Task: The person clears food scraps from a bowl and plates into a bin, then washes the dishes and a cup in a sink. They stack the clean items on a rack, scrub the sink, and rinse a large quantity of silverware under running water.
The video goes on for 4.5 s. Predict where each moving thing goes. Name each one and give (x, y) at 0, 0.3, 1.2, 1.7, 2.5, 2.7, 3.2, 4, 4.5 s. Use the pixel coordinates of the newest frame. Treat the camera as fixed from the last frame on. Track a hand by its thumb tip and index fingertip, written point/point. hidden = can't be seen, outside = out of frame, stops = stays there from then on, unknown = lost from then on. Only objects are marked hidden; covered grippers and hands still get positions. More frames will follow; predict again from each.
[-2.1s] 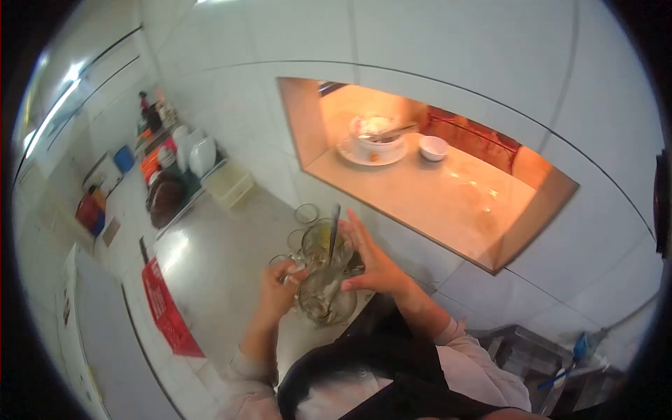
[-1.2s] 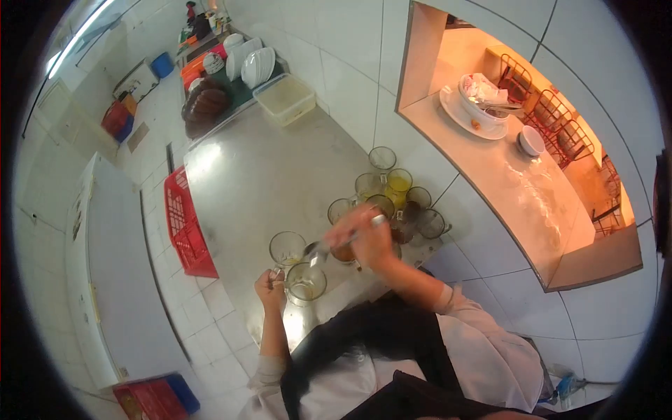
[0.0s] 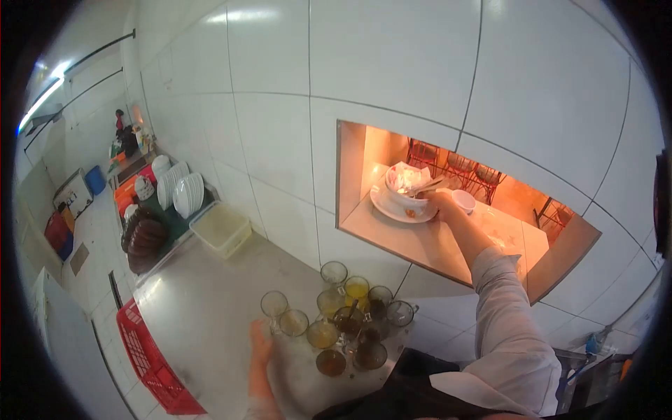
large white plate: (402, 207) (402, 207) (393, 326) outside (295, 416) stops
white bowl: (408, 189) (408, 191) (391, 312) outside stops
bunch of metal cutlery: (425, 187) (426, 190) (419, 296) (312, 407) (308, 401) (306, 406) outside (258, 418) (280, 413)
crumpled paper napkins: (407, 177) (406, 181) (385, 305) outside outside outside outside outside outside
left hand: (269, 334)/(262, 321) (279, 300)/(268, 285) (371, 322)/(349, 311) outside outside outside outside outside outside
right hand: (423, 203)/(421, 201) (423, 200)/(421, 200) (433, 311)/(417, 290) (328, 410)/(315, 403) (292, 393)/(297, 390) (294, 398)/(299, 394) outside (329, 410)/(336, 403) (329, 411)/(333, 404)

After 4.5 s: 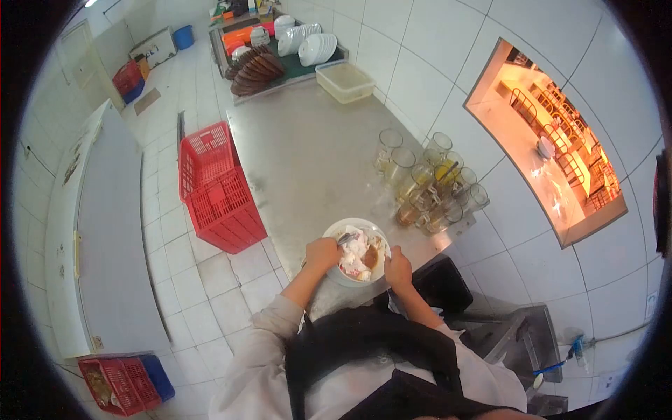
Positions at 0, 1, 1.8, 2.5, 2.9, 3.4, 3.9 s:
white bowl: (358, 252) (382, 259) (487, 262) (492, 264) (496, 267) (491, 265) (489, 261)
bunch of metal cutlery: (342, 241) (347, 248) (465, 254) (481, 250) (486, 251) (484, 249) (482, 245)
crumpled paper napkins: (355, 254) (373, 259) (485, 256) (490, 266) (513, 272) hidden hidden
left hand: (339, 248)/(332, 249) (363, 236)/(362, 246) (480, 250)/(472, 251) (491, 254)/(476, 252) (495, 258)/(482, 254) (491, 258)/(477, 253) (488, 254)/(476, 247)
right hand: (387, 257)/(393, 251) (407, 262)/(410, 244) (490, 253)/(494, 244) (492, 277)/(493, 270) (501, 262)/(505, 255) (489, 280)/(490, 273) (478, 283)/(479, 277)

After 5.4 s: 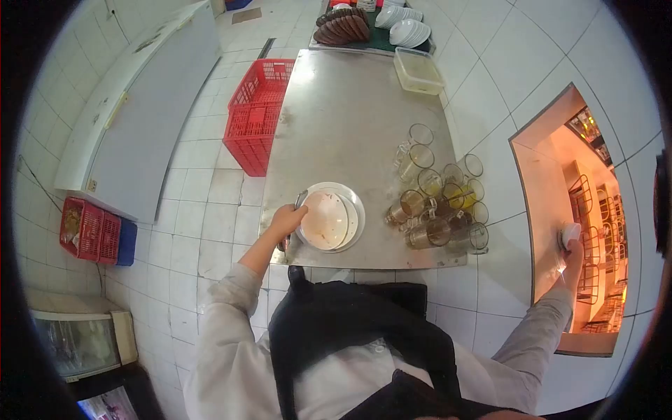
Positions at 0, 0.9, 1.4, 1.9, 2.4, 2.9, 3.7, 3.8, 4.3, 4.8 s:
large white plate: (336, 217) (336, 217) (334, 217) (322, 220) (250, 219) (222, 186) (163, 105) (166, 97) (193, 80) (192, 51)
white bowl: (323, 218) (327, 218) (334, 220) (322, 222) (249, 222) (221, 190) (162, 107) (165, 99) (189, 81) (191, 52)
small white cup: (570, 236) (343, 228) (338, 226) (332, 225) (270, 230) (242, 195) (171, 110) (173, 101) (196, 82) (199, 55)
bunch of metal cutlery: (293, 216) (314, 201) (315, 203) (302, 206) (229, 207) (203, 171) (152, 106) (158, 98) (191, 76) (185, 50)
left hand: (305, 208)/(300, 217) (321, 194)/(318, 205) (324, 211)/(313, 194) (310, 216)/(299, 198) (234, 225)/(235, 212) (204, 183)/(210, 178) (155, 108)/(157, 113) (159, 102)/(161, 107) (186, 83)/(194, 83) (185, 51)/(188, 57)
right hand: (569, 241)/(569, 237) (352, 229)/(358, 216) (339, 224)/(359, 210) (332, 226)/(349, 217) (268, 222)/(276, 218) (243, 185)/(251, 182) (169, 96)/(175, 93) (171, 89)/(178, 86) (196, 72)/(203, 72) (199, 46)/(206, 45)

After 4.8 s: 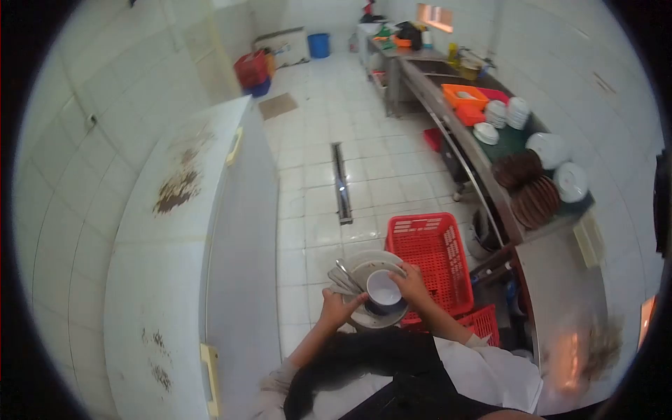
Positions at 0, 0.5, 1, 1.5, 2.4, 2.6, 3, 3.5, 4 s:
large white plate: (372, 288) (362, 208) (392, 155) (381, 123) (392, 82) (399, 72) (421, 67) (427, 62) (426, 93)
white bowl: (376, 294) (365, 215) (393, 161) (382, 126) (392, 85) (400, 75) (421, 70) (427, 64) (425, 95)
small white cup: (384, 289) (372, 210) (399, 163) (385, 127) (396, 83) (404, 75) (426, 70) (431, 63) (429, 89)
bunch of metal cutlery: (345, 280) (328, 161) (372, 102) (370, 73) (386, 49) (393, 38) (415, 37) (425, 43) (430, 74)
left hand: (366, 297)/(356, 291) (357, 216)/(349, 213) (384, 154)/(378, 154) (373, 119)/(369, 122) (384, 87)/(381, 84) (392, 74)/(392, 71) (413, 68)/(416, 68) (418, 64)/(422, 62) (421, 97)/(424, 99)
right hand: (389, 277)/(394, 268) (378, 203)/(383, 198) (406, 159)/(411, 156) (390, 126)/(395, 124) (399, 82)/(402, 82) (407, 76)/(410, 76) (429, 74)/(432, 75) (433, 64)/(436, 64) (430, 89)/(435, 93)

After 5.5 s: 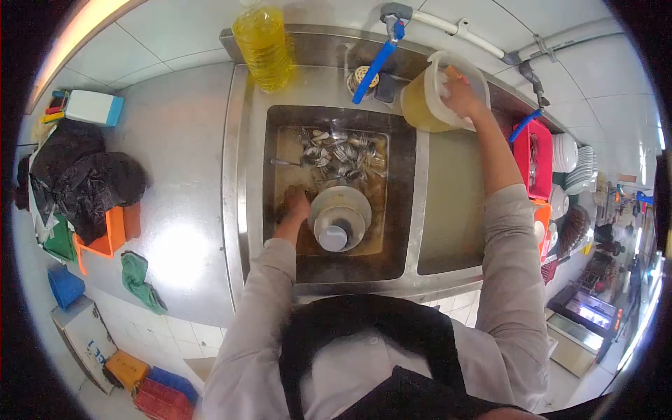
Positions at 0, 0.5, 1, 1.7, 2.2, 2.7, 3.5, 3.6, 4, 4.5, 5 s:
white bowl: (339, 225) (340, 227) (341, 227) (341, 218) (341, 187) (318, 178) (318, 191) (324, 196) (329, 203) (323, 210) (333, 204)
small white cup: (334, 237) (334, 237) (334, 237) (356, 245) (353, 190) (336, 175) (348, 163) stops
bunch of metal cutlery: (286, 208) (305, 200) (305, 200) (305, 200) hidden hidden hidden hidden hidden hidden hidden
yellow and brown sponge: (453, 84) (462, 97) (462, 97) (469, 101) (473, 144) (326, 189) (323, 210) (335, 200) (343, 197) (360, 229) (390, 286)
left hand: (304, 196)/(301, 188) (323, 217)/(321, 207) (326, 216)/(328, 206) (348, 230)/(355, 221) (332, 172)/(327, 166) (306, 160)/(305, 158) (306, 170)/(300, 174) (311, 176)/(309, 176) (308, 187)/(316, 185) (289, 202)/(322, 197) (315, 219)/(319, 204)
right hand: (442, 103)/(443, 89) (398, 23)/(402, 21) (451, 82)/(452, 68) (456, 100)/(451, 82) (438, 115)/(430, 108) (320, 184)/(323, 175) (326, 213)/(320, 207) (335, 203)/(330, 192) (336, 210)/(329, 195) (344, 257)/(325, 226) (352, 228)/(358, 227)

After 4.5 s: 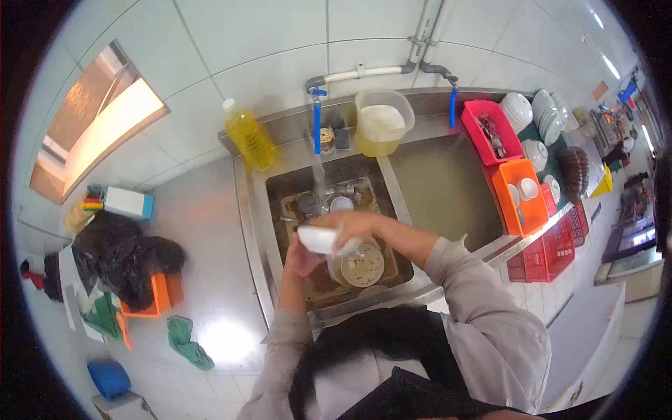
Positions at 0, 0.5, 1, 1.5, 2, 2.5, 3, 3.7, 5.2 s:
white bowl: (323, 239) (326, 229) (352, 230) (441, 222) (434, 217) (434, 217) (434, 217) hidden hidden
shallow white dish: (362, 265) (362, 265) (362, 265) (362, 265) (361, 266) (362, 251) (322, 195) (330, 212) (330, 228)
yellow and brown sponge: (336, 225) (348, 232) (404, 234) (475, 208) (459, 210) (381, 198) (296, 202) (313, 197) (357, 180)
left hand: (292, 234)/(318, 229) (312, 238)/(313, 228) (334, 240)/(338, 227) (444, 230)/(445, 219) (348, 257)/(338, 250) (353, 251)/(350, 239) (300, 200)/(304, 197) (317, 207)/(311, 202) (309, 240)/(309, 227)
right hand: (338, 255)/(318, 237) (338, 233)/(343, 232) (376, 248)/(378, 242) (448, 194)/(451, 186) (456, 205)/(445, 204) (393, 188)/(380, 194) (311, 207)/(313, 205) (314, 209)/(318, 196) (334, 196)/(336, 190)

